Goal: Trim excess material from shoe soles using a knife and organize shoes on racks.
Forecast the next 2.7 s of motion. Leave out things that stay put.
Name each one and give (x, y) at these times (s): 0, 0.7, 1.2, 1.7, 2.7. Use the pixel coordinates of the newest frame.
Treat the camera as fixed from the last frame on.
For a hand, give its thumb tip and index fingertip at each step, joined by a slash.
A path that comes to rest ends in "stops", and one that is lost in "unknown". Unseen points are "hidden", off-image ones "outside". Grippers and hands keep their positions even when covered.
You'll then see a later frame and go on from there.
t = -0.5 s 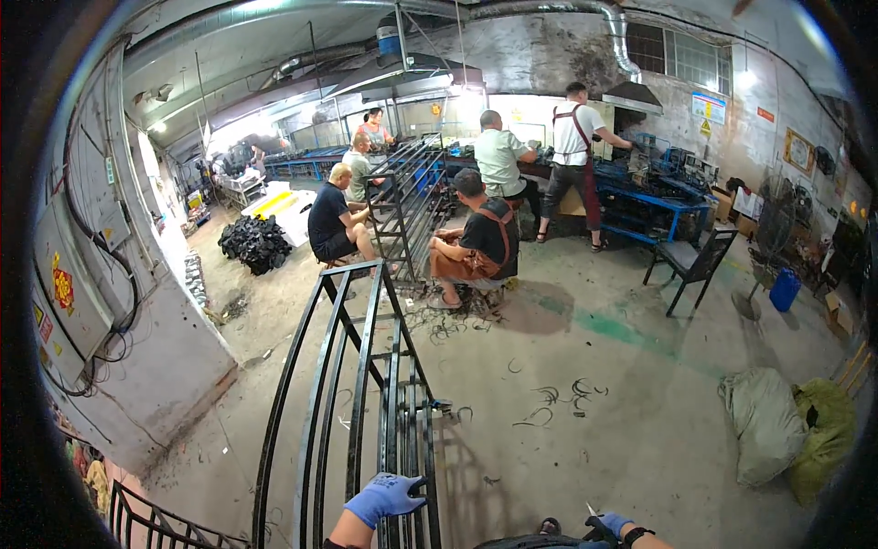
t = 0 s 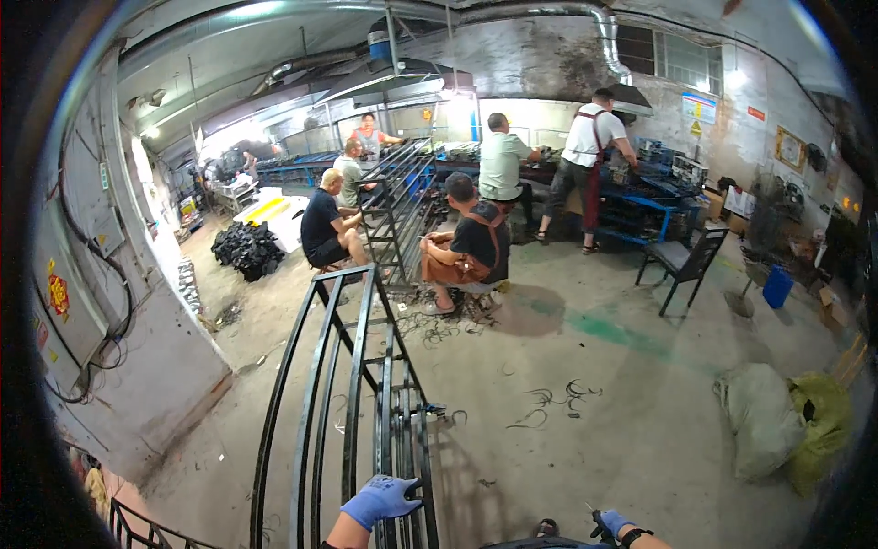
small trimming knife: (595, 513) hidden hidden (591, 491) (634, 406)
right hand: (593, 515)/(593, 522) (592, 525)/(591, 529) (592, 524)/(594, 529) (589, 488)/(592, 497) (638, 419)/(627, 410)

